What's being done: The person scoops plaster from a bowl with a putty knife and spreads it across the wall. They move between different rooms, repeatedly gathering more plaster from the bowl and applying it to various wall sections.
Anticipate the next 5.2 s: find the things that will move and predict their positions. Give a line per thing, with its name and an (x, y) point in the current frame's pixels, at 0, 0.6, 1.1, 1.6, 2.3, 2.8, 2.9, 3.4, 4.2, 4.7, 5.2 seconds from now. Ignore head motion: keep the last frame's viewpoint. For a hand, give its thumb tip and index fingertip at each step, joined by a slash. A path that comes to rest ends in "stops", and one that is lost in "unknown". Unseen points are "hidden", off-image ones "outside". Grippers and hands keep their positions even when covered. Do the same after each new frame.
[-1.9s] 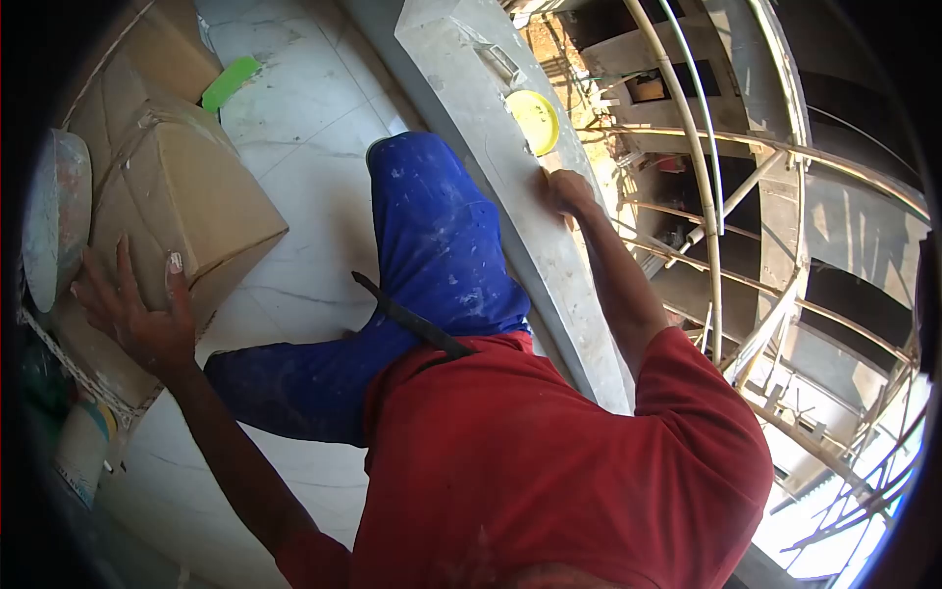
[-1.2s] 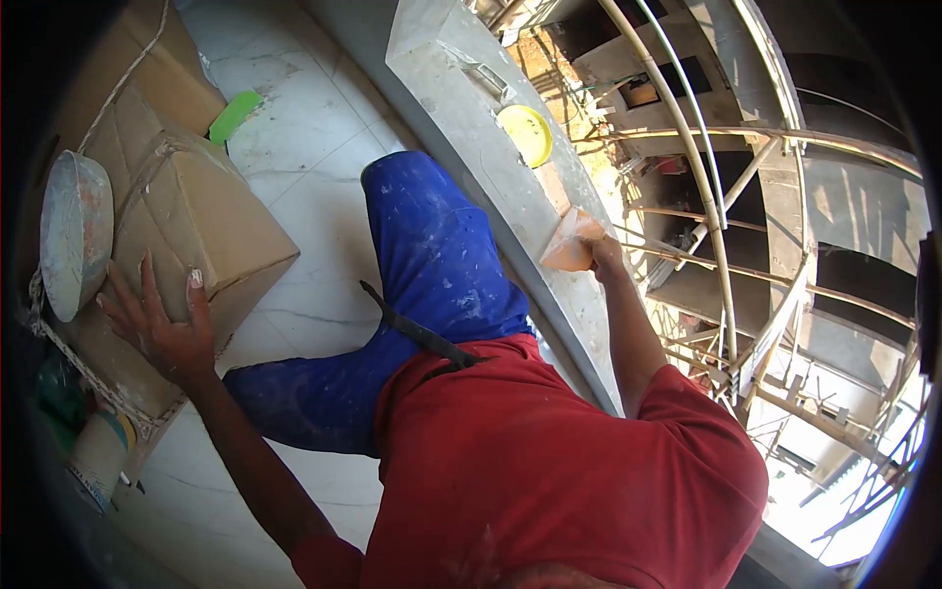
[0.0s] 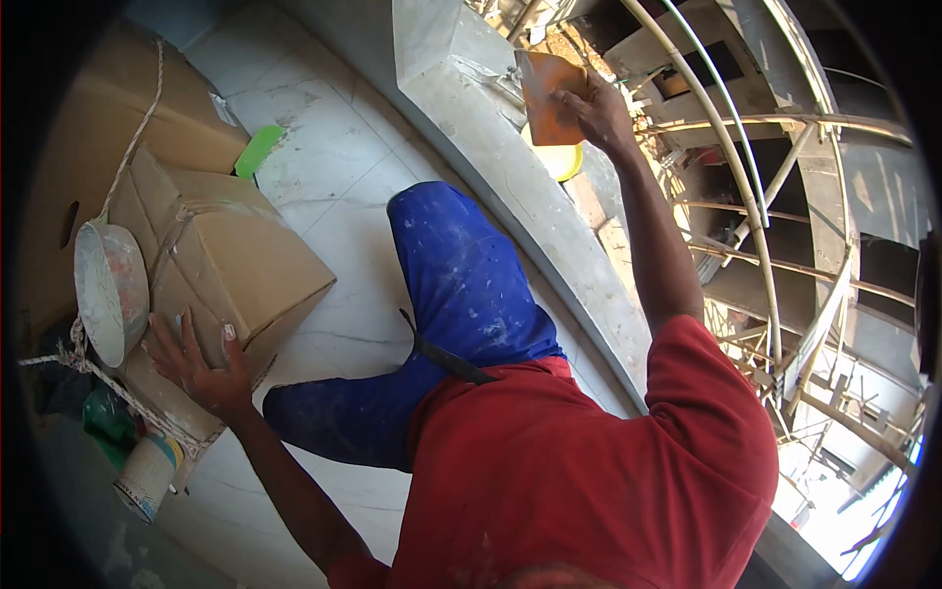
orange plastic putty knife: (551, 96) (630, 242) (611, 228) (618, 255) (590, 187) (586, 192) (585, 192) (616, 211) (616, 251) (602, 186) (573, 191)
right hand: (560, 94)/(566, 90) (642, 238)/(641, 231) (625, 224)/(621, 222) (631, 253)/(627, 252) (601, 186)/(603, 184) (592, 178)/(592, 174) (590, 184)/(591, 182) (625, 210)/(627, 204) (628, 248)/(623, 241) (609, 197)/(605, 192) (590, 204)/(587, 189)

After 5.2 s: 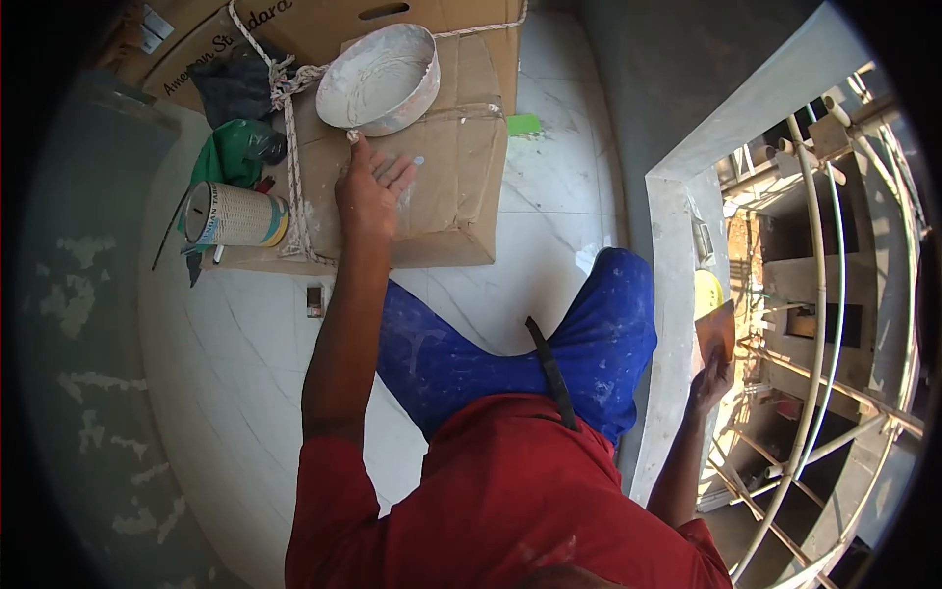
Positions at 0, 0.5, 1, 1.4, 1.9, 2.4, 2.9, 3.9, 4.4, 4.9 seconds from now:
orange plastic putty knife: (715, 331) (635, 240) (530, 208) (499, 224) (509, 237) (639, 217) (622, 129) hidden hidden hidden
round bowl of white plaster: (378, 80) (411, 103) (510, 166) (514, 171) (523, 184) (419, 160) (387, 153) (375, 157) stops
left hand: (355, 136)/(356, 142) (409, 163)/(409, 142) (462, 237)/(455, 191) (467, 250)/(447, 197) (477, 256)/(459, 197) (347, 212)/(388, 189) (311, 188)/(344, 192) unknown
right hand: (721, 347)/(724, 337) (661, 263)/(676, 232) (584, 231)/(553, 190) (568, 252)/(519, 205) (549, 260)/(525, 220) (663, 217)/(659, 174) (649, 111)/(633, 104) unknown

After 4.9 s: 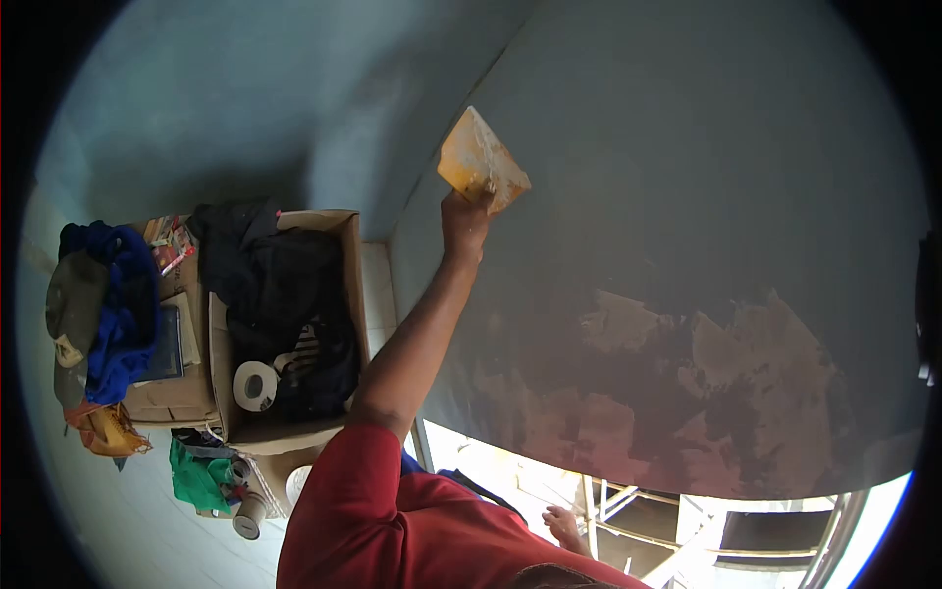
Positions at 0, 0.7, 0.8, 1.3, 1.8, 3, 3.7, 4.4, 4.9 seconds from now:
orange plastic putty knife: (480, 161) (548, 89) (556, 105) (501, 94) (541, 145) (504, 121) (613, 143) (563, 126) (648, 292)
left hand: (494, 186)/(486, 179) (531, 114)/(527, 108) (541, 132)/(537, 123) (487, 117)/(482, 108) (522, 167)/(524, 153) (496, 127)/(495, 133) (588, 155)/(581, 144) (549, 142)/(545, 134) (619, 328)/(634, 297)
right hand: (543, 514)/(546, 509) (531, 523)/(536, 519) (531, 522)/(535, 518) (531, 491)/(536, 485) (524, 527)/(528, 522) (532, 501)/(534, 496) (518, 513)/(519, 506) (529, 524)/(532, 519) (530, 501)/(533, 493)

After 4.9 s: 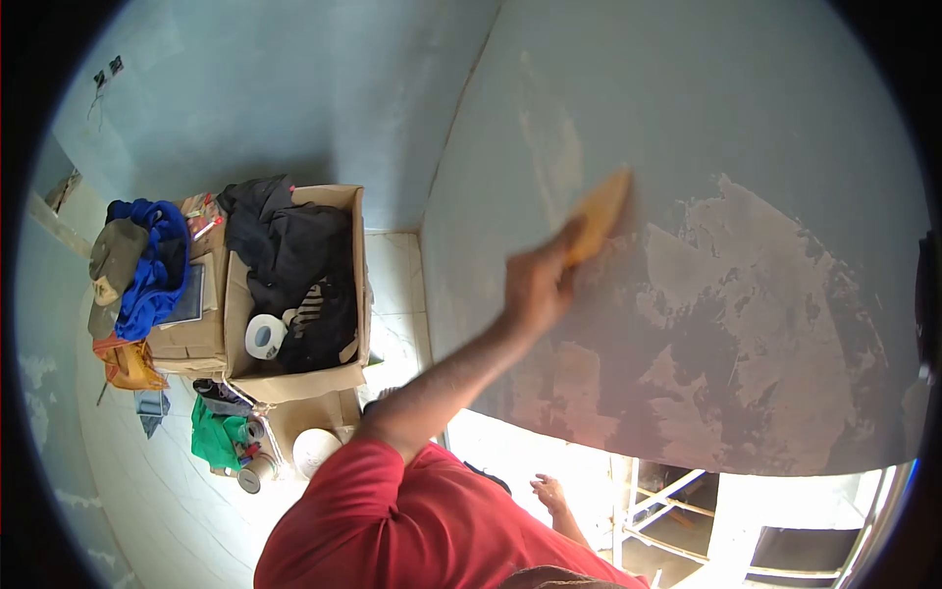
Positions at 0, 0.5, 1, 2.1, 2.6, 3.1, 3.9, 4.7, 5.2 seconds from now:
orange plastic putty knife: (599, 215) (485, 64) (531, 50) (526, 67) (618, 281) (475, 299) (587, 249) (552, 313) (574, 273)
left hand: (575, 258)/(580, 218) (480, 77)/(476, 83) (527, 68)/(521, 69) (511, 77)/(509, 73) (569, 309)/(592, 283) (464, 318)/(470, 305) (570, 279)/(566, 254) (525, 325)/(531, 311) (556, 303)/(561, 279)
right hand: (531, 482)/(536, 475) (528, 488)/(535, 484) (510, 521)/(515, 511) (510, 530)/(514, 524) (532, 471)/(537, 463) (529, 529)/(535, 522) (528, 536)/(533, 531) (533, 523)/(538, 516) (531, 526)/(537, 521)

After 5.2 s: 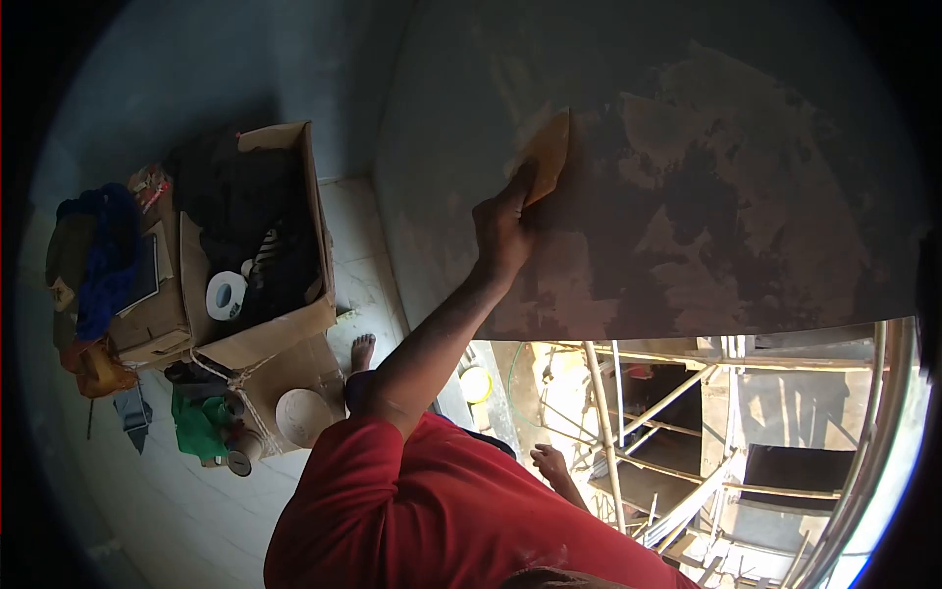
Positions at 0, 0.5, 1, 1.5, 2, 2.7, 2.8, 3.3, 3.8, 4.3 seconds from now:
orange plastic putty knife: (546, 158) (513, 119) (443, 360) (355, 453) (362, 444) (323, 434) (313, 434) (308, 440) (309, 441) (339, 431)
left hand: (530, 192)/(532, 164) (498, 145)/(499, 132) (435, 382)/(436, 371) (358, 463)/(353, 458) (302, 465)/(297, 468) (298, 432)/(300, 429) (299, 434)/(300, 429) (300, 442)/(298, 429) (297, 441)/(300, 430) (281, 434)/(285, 427)
right hand: (531, 453)/(535, 447) (539, 430)/(544, 422) (510, 439)/(513, 426) (383, 467)/(380, 464) (375, 450)/(371, 440) (333, 437)/(330, 424) (323, 435)/(320, 426) (321, 442)/(314, 435) (322, 445)/(314, 436) (349, 429)/(348, 422)

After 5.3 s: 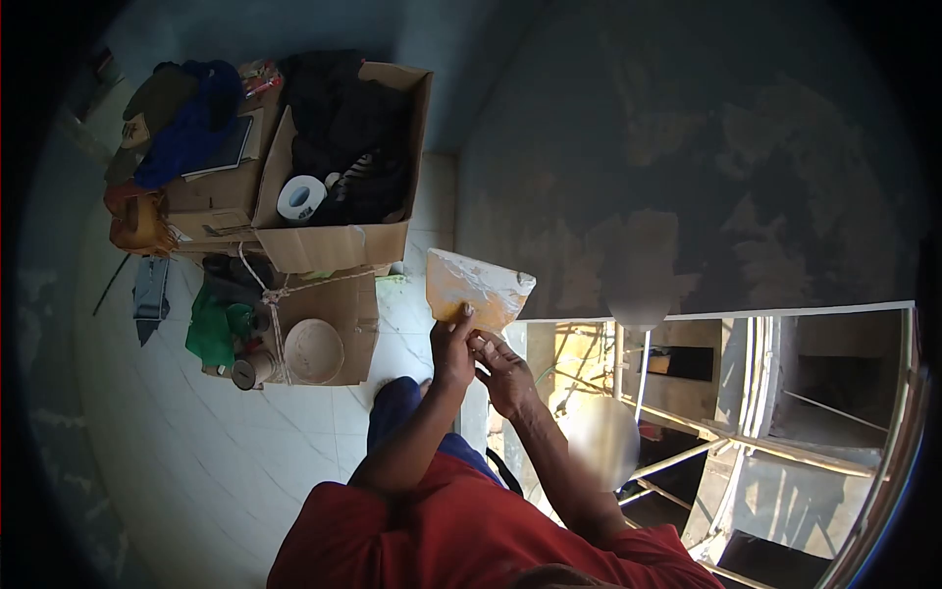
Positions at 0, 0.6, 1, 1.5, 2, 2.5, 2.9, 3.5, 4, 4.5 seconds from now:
orange plastic putty knife: (477, 292) (509, 61) outside outside (587, 19) (623, 86) (536, 16) (557, 7) (565, 30) (541, 15)
left hand: (467, 311)/(465, 300) (520, 72)/(506, 70) (546, 8)/(540, 11) (567, 13)/(560, 15) (582, 38)/(575, 41) (605, 98)/(603, 90) (528, 26)/(523, 27) (547, 20)/(543, 22) (563, 47)/(557, 49) (531, 26)/(529, 23)
right hand: (491, 344)/(479, 333) (566, 430)/(567, 429) (561, 416)/(570, 418) (560, 417)/(566, 417) (569, 419)/(572, 419) (562, 406)/(569, 403) (566, 421)/(572, 418) (560, 430)/(565, 428) (569, 449)/(568, 436) (578, 442)/(579, 433)

